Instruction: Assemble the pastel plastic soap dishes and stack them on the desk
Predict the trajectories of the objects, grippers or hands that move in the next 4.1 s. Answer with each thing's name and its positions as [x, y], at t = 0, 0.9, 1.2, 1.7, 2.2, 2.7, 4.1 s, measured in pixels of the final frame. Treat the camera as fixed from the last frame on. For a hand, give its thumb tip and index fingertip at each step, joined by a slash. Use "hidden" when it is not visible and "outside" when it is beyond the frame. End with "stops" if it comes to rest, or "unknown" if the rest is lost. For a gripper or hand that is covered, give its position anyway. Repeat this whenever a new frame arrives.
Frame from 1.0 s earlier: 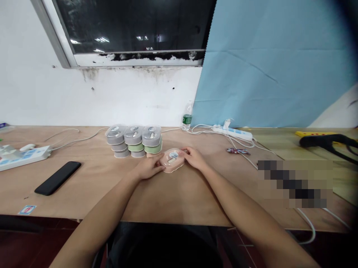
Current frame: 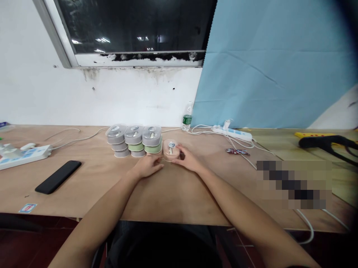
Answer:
clear lid with sticker: [171, 146] [171, 146] [171, 146] [171, 146] [171, 146] [171, 145] [178, 139]
right hand: [174, 160]/[176, 145] [176, 161]/[178, 144] [176, 161]/[178, 144] [176, 161]/[178, 144] [176, 161]/[178, 144] [175, 159]/[176, 145] [183, 147]/[184, 139]

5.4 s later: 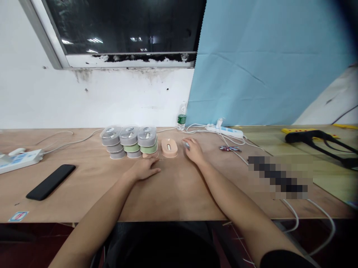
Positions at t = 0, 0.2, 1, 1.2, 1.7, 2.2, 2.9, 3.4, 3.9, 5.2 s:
peach soap dish body: [169, 148] [169, 148] [169, 148] [169, 148] [169, 148] [169, 148] [168, 148] [168, 147] [168, 146] [151, 148]
clear lid with sticker: [187, 145] [188, 145] [181, 141] [177, 139] stops
left hand: [160, 170]/[160, 160] [160, 170]/[160, 160] [160, 170]/[160, 160] [160, 170]/[160, 160] [160, 170]/[160, 160] [160, 170]/[159, 160] [160, 171]/[161, 161] [159, 171]/[160, 161] [159, 170]/[160, 160] [158, 162]/[157, 147]
right hand: [187, 148]/[183, 139] [186, 147]/[191, 140] [180, 145]/[182, 140] [185, 146]/[182, 142] [184, 147]/[181, 141] [176, 147]/[176, 141] [170, 155]/[170, 147] [170, 157]/[170, 148] [170, 151]/[171, 146] [162, 166]/[162, 155]

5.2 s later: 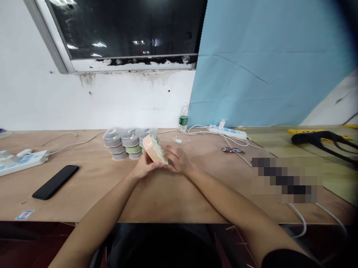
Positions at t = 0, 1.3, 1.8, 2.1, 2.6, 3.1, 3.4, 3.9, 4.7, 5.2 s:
peach soap dish body: [152, 150] [162, 153] [165, 156] [166, 157] [167, 157] [169, 158] [160, 151] [160, 148] [189, 144] [192, 142]
cream soap dish insert: [159, 150] [195, 125] [194, 138] [199, 138] [204, 140] stops
left hand: [159, 163]/[159, 149] [162, 170]/[154, 143] [164, 172]/[157, 145] [165, 174]/[159, 146] [165, 174]/[158, 148] [168, 176]/[162, 150] [161, 164]/[160, 149] [157, 162]/[164, 160] [164, 167]/[165, 161] [164, 167]/[165, 161]
right hand: [164, 167]/[163, 156] [198, 138]/[196, 137] [197, 144]/[197, 144] [199, 144]/[200, 140] [179, 149]/[179, 145] [187, 142]/[184, 141] [179, 152]/[180, 141] [164, 167]/[163, 164] [181, 149]/[181, 152] [181, 147]/[181, 149]

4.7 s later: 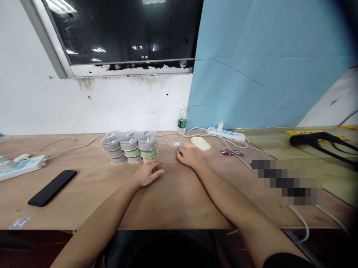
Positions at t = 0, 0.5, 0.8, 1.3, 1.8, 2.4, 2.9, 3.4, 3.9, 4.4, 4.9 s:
left hand: [163, 171]/[164, 165] [163, 171]/[164, 165] [163, 170]/[164, 165] [162, 169]/[164, 165] [162, 169]/[164, 165] [161, 169]/[164, 165] [162, 169]/[163, 164] [162, 169]/[164, 164] [160, 167]/[161, 161] [158, 166]/[159, 164] [152, 160]/[158, 166]
right hand: [180, 152]/[181, 155] [180, 150]/[180, 152] [179, 151]/[179, 152] [183, 149]/[180, 147] [175, 153]/[177, 147] [180, 151]/[180, 149] [180, 151]/[179, 147] [178, 150]/[179, 150] [174, 148]/[175, 141] [149, 147]/[152, 137] [159, 158]/[163, 145]

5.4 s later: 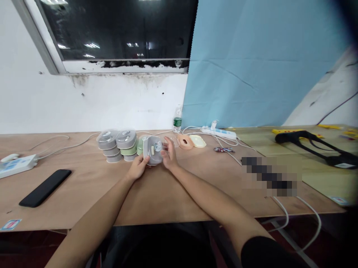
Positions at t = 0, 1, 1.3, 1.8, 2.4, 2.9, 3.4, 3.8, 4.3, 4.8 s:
grey soap dish body: [152, 152] [154, 158] [151, 156] [151, 155] [164, 164] [164, 166] [164, 165] [159, 156] [159, 160] [160, 159]
clear lid with sticker: [156, 148] [159, 156] [163, 153] [213, 140] [172, 138] [169, 142] [169, 141] [170, 142] stops
cream soap dish insert: hidden hidden hidden hidden [160, 160] [160, 162] [160, 162] [154, 155] [155, 154] [155, 151]
left hand: [149, 156]/[152, 159] [154, 163]/[155, 150] [148, 159]/[152, 149] [151, 162]/[152, 149] [160, 175]/[158, 156] [161, 177]/[159, 157] [160, 177]/[159, 157] [156, 168]/[154, 151] [153, 163]/[154, 151] [151, 162]/[153, 150]
right hand: [161, 152]/[164, 137] [161, 163]/[162, 142] [162, 164]/[163, 145] [226, 137]/[226, 137] [176, 144]/[176, 142] [171, 144]/[170, 142] [172, 146]/[170, 146] [171, 148]/[171, 139] [159, 164]/[161, 149] [166, 155]/[164, 147]

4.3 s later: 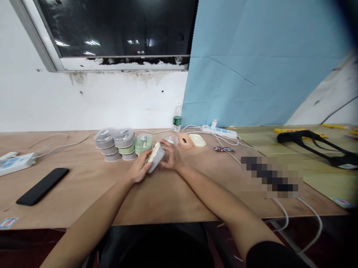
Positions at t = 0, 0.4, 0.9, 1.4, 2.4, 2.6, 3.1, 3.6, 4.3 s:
grey soap dish body: [157, 159] [158, 158] [176, 139] [187, 133] [184, 138] stops
cream soap dish insert: [153, 153] [153, 150] [153, 152] [152, 153] [154, 153] [154, 153] [162, 163] [197, 131] [200, 137]
right hand: [158, 163]/[160, 147] [165, 154]/[162, 146] [186, 146]/[189, 139] [188, 141]/[191, 138] [187, 143]/[186, 141] [186, 143]/[186, 140] [171, 153]/[168, 144] [205, 136]/[204, 135] [203, 137]/[202, 141]

